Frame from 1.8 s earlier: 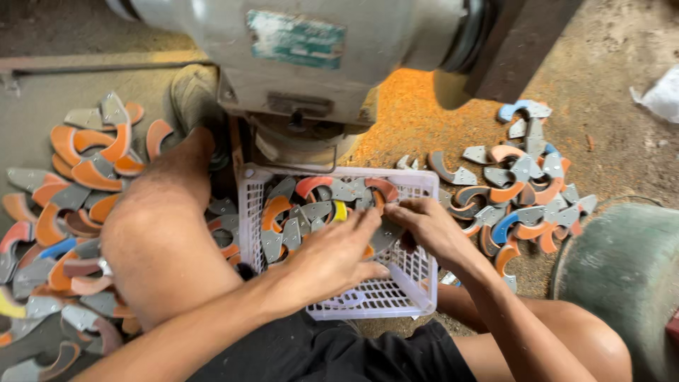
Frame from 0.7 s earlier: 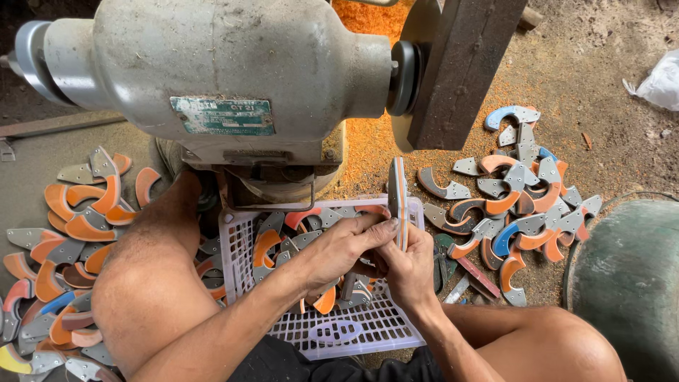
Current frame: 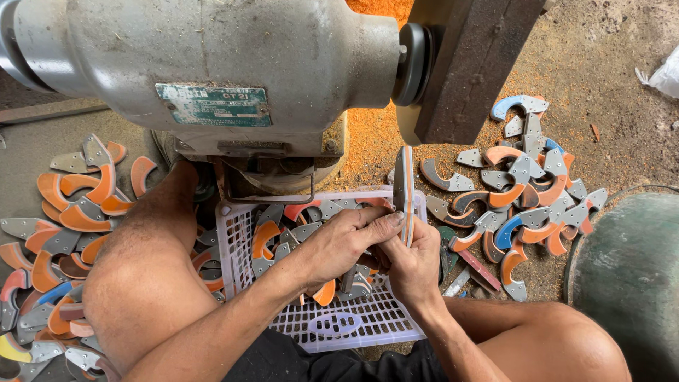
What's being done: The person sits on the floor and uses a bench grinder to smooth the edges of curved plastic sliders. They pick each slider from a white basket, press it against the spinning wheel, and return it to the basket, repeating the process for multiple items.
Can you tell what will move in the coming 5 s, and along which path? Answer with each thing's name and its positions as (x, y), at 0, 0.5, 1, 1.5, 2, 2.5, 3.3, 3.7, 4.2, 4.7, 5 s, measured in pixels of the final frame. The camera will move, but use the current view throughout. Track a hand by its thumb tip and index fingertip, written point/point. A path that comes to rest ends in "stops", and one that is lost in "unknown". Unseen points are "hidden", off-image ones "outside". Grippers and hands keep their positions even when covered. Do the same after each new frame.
orange and grey curved slider: (404, 197) (404, 195) (402, 194) (403, 190) (402, 187) (403, 183) (403, 174) (404, 171) (405, 169) (398, 168) (389, 212)
left hand: (395, 217)/(405, 238) (394, 216)/(406, 233) (393, 212)/(404, 230) (394, 207)/(404, 228) (395, 204)/(405, 224) (395, 198)/(404, 223) (391, 184)/(397, 218) (393, 179)/(399, 209) (393, 172)/(397, 206) (387, 179)/(398, 204) (375, 182)/(377, 175)
right hand: (382, 224)/(384, 246) (381, 223)/(382, 245) (381, 220)/(381, 242) (382, 216)/(382, 239) (383, 211)/(383, 237) (383, 203)/(383, 230) (382, 190)/(380, 216) (384, 183)/(378, 206) (384, 178)/(379, 204) (379, 191)/(380, 212) (377, 228)/(374, 234)

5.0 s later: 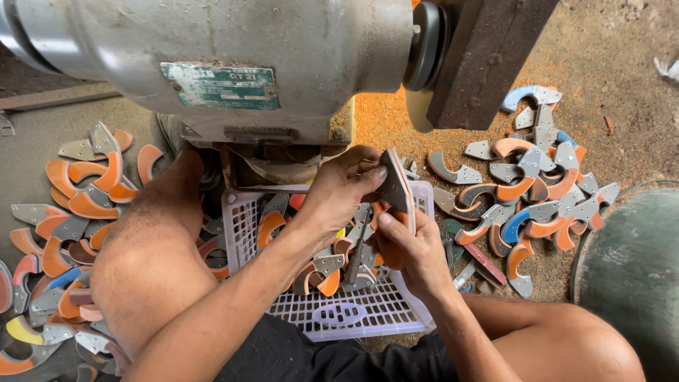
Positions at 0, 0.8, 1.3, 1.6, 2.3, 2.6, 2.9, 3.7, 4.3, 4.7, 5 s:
orange and grey curved slider: (397, 202) (411, 207) (410, 200) (410, 198) (408, 192) (408, 189) (408, 187) (407, 182) (409, 178) stops
left hand: (383, 171)/(385, 163) (402, 212)/(411, 204) (400, 205)/(407, 201) (399, 200)/(406, 202) (398, 195)/(405, 189) (397, 192)/(405, 187) (397, 190)/(405, 185) (397, 185)/(403, 186) (399, 182)/(405, 182) (400, 177)/(406, 180) (400, 176)/(405, 176)
right hand: (383, 218)/(380, 224) (425, 191)/(397, 211) (423, 184)/(391, 205) (422, 179)/(391, 208) (418, 173)/(398, 203) (416, 170)/(398, 199) (416, 168)/(399, 196) (413, 164)/(397, 203) (412, 166)/(401, 196) stops

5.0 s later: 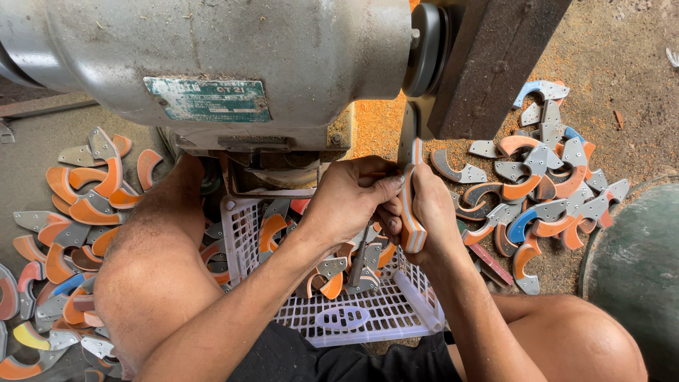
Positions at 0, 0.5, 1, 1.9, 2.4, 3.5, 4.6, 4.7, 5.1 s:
orange and grey curved slider: (411, 176) (411, 173) (411, 170) (412, 168) (413, 166) (416, 162) (420, 159) stops
left hand: (400, 178)/(405, 178) (400, 175)/(403, 175) (401, 172)/(404, 172) (402, 167)/(406, 167) (403, 163)/(407, 167) (403, 159)/(409, 163) (405, 151)/(411, 157) (405, 150)/(411, 156) (409, 145)/(413, 154)
right hand: (414, 165)/(403, 195) (414, 159)/(404, 191) (416, 157)/(402, 181) (418, 144)/(404, 180) (423, 142)/(407, 183) (419, 142)/(410, 177) (422, 125)/(407, 160) (419, 127)/(408, 162) (419, 125)/(410, 156)

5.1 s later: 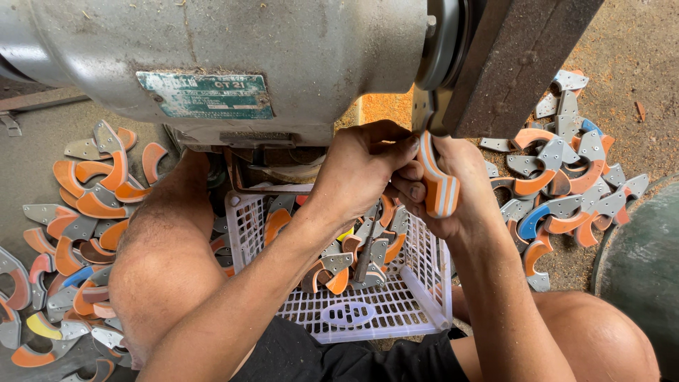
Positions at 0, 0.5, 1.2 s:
orange and grey curved slider: (429, 153) (406, 171) (279, 302)
left hand: (415, 140)/(419, 150) (389, 151)/(386, 151) (416, 256)/(413, 202)
right hand: (426, 119)/(416, 152) (416, 149)/(396, 175) (388, 241)/(385, 257)

